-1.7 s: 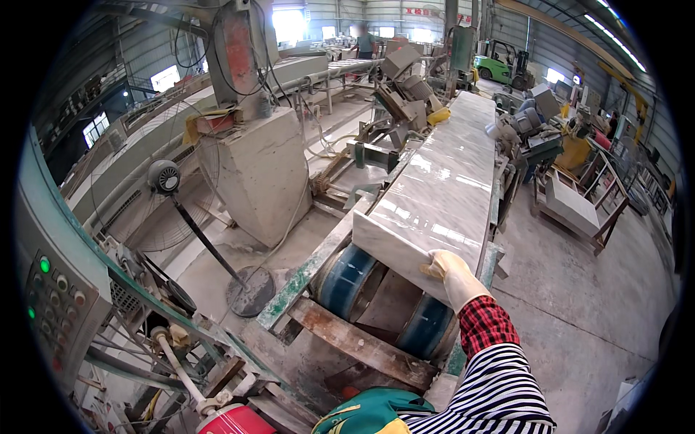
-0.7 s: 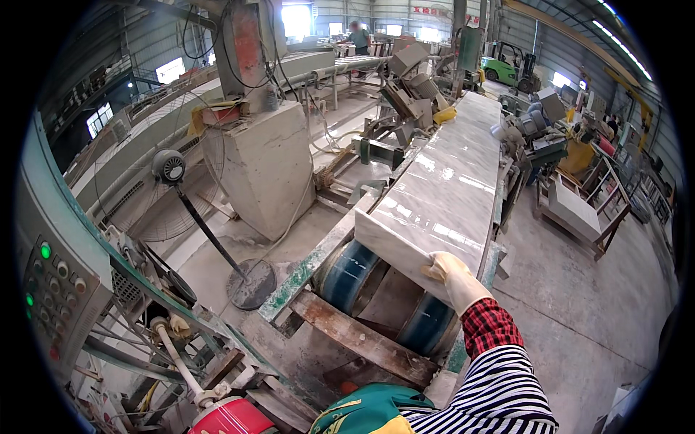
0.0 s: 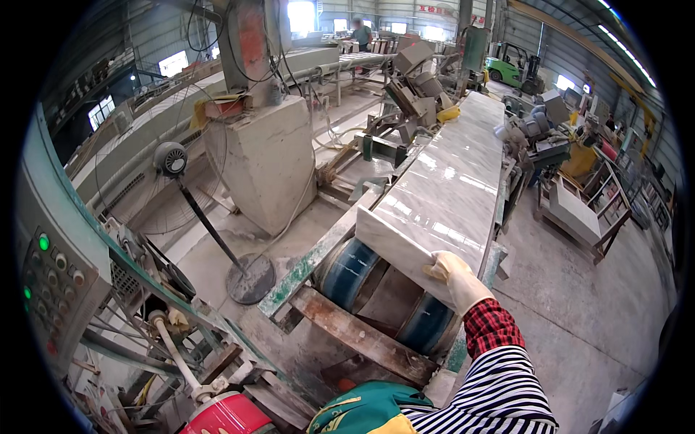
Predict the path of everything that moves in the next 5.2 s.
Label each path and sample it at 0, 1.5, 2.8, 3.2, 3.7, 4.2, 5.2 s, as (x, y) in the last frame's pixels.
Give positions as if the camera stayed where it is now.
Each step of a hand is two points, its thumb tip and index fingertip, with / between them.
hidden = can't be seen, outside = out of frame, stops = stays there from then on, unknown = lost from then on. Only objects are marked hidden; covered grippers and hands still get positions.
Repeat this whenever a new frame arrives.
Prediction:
grey-white marble slab: (403, 251) (361, 295) outside outside outside outside outside
left hand: (222, 428)/(202, 430) (244, 422)/(219, 422) outside outside outside (217, 432)/(204, 422) (247, 431)/(226, 421)
right hand: (425, 271)/(433, 261) (383, 296)/(385, 286) (213, 401)/(226, 401) (209, 406)/(224, 407) (221, 422)/(233, 411) (252, 410)/(262, 404) (423, 274)/(422, 258)

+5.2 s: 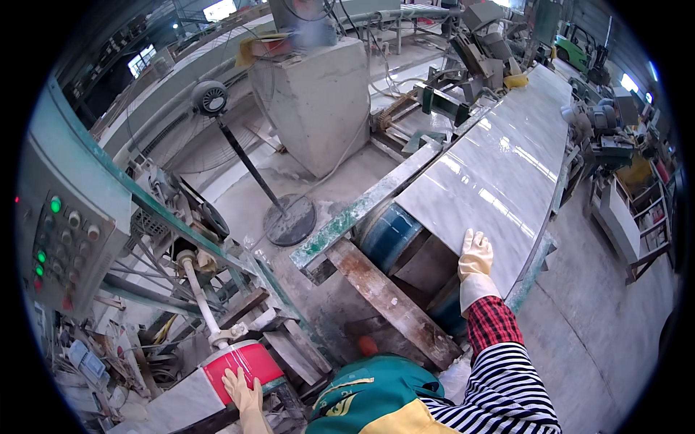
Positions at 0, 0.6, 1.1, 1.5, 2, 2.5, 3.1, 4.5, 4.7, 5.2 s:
grey-white marble slab: (454, 230) (459, 228) (486, 219) (468, 225) (404, 271) (246, 374) (253, 361) (235, 370) (234, 370) (244, 369)
left hand: (256, 382)/(238, 369) (257, 381)/(236, 368) (256, 374)/(234, 367) (256, 379)/(230, 371) (294, 369)/(292, 353) (258, 379)/(265, 365) (254, 377)/(258, 365) (216, 414)/(199, 408) (218, 401)/(202, 395) (219, 380)/(199, 372)
right hand: (470, 248)/(473, 231) (477, 245)/(478, 237) (504, 221)/(503, 220) (492, 240)/(493, 238) (431, 290)/(433, 282) (291, 373)/(267, 371) (287, 319)/(301, 317) (285, 323)/(299, 323) (283, 324)/(295, 323) (276, 331)/(294, 326)

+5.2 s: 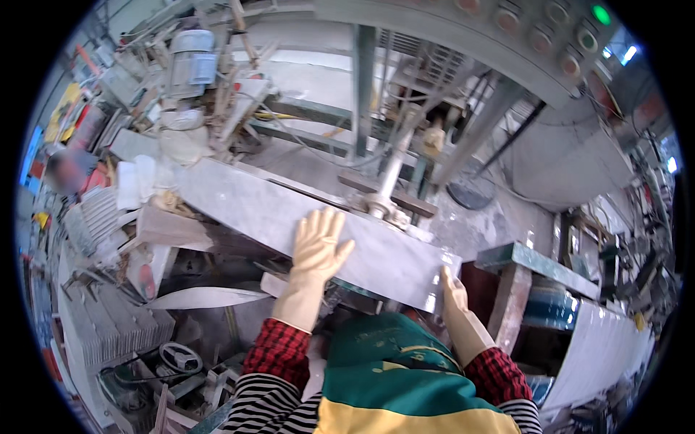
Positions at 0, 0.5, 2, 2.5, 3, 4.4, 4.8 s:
grey-white marble slab: (378, 259) (385, 259) (362, 250) (353, 247) (344, 243) (315, 235) (317, 245)
left hand: (347, 242)/(338, 214) (336, 239)/(327, 210) (312, 231)/(306, 203) (308, 231)/(300, 203) (300, 227)/(294, 199) (309, 239)/(302, 230) (352, 272)/(342, 258)
right hand: (443, 268)/(443, 273) (437, 302)/(436, 284) (417, 286)/(411, 281) (425, 247)/(409, 259) (400, 297)/(397, 282) (537, 316)/(532, 315) (539, 293)/(538, 287)

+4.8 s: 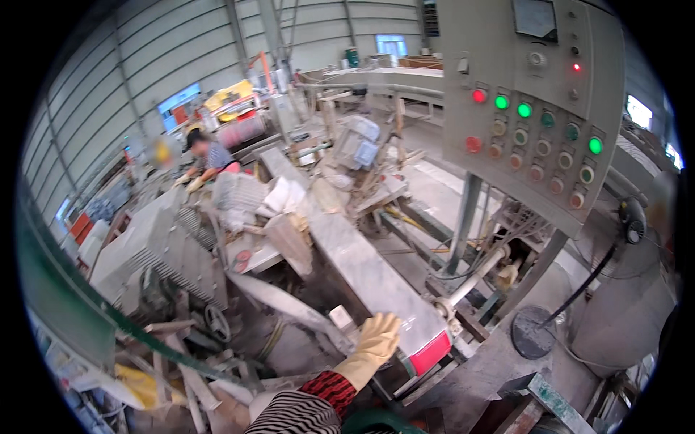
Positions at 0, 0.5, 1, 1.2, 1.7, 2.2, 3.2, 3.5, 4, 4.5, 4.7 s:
left hand: (398, 336)/(397, 323) (412, 355)/(413, 331) (388, 335)/(393, 315) (388, 332)/(395, 312) (418, 351)/(429, 331) (417, 352)/(427, 331) (413, 345)/(420, 322) unknown

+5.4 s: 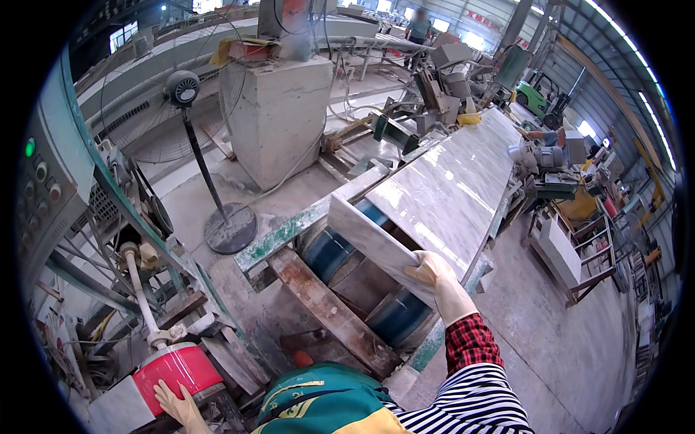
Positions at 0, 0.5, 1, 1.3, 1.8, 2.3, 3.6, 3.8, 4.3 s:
grey-white marble slab: (380, 246) (379, 248) (378, 252) (378, 254) (302, 301) (186, 377) (181, 372) (175, 374) (165, 385)
left hand: (179, 388)/(158, 380) (177, 390)/(157, 383) (177, 392)/(159, 387) (181, 390)/(161, 387) (252, 356)/(257, 340) (196, 393)/(197, 377) (177, 407)/(184, 400) (151, 391)/(138, 385) (147, 395)/(129, 385)
right hand: (408, 271)/(410, 262) (406, 272)/(409, 262) (408, 272)/(409, 262) (406, 274)/(410, 269) (345, 320)/(346, 313) (226, 366)/(202, 353) (213, 333)/(222, 334) (217, 337)/(231, 340) (204, 362)/(216, 352)

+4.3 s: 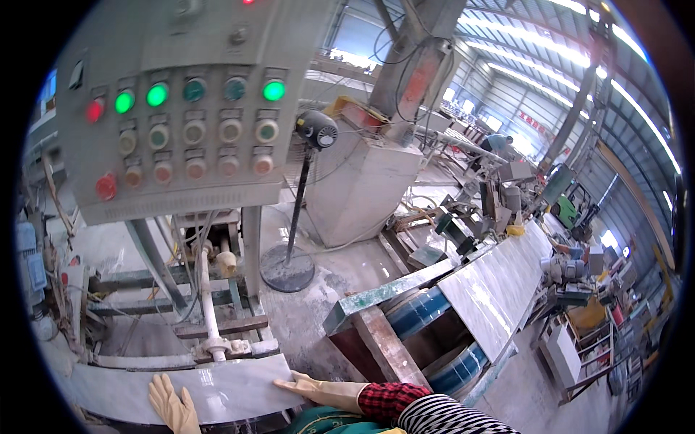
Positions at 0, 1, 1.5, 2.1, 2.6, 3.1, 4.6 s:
grey-white marble slab: (212, 392) (209, 380) hidden hidden hidden hidden (156, 405)
grey-white marble slab: (471, 317) (471, 317) (471, 317) (465, 325) (460, 322) (450, 329) (452, 295)
left hand: (182, 394)/(162, 377) (284, 388)/(265, 358) (266, 386)/(249, 360) (250, 395)/(219, 369) (250, 397)/(221, 375) (252, 393)/(225, 377) (234, 388)/(220, 380)
right hand: (274, 382)/(277, 376) (296, 396)/(286, 393) (436, 336)/(444, 321) (456, 328)/(461, 318) (455, 319)/(460, 316) (446, 331)/(451, 331) (487, 319)/(481, 317)

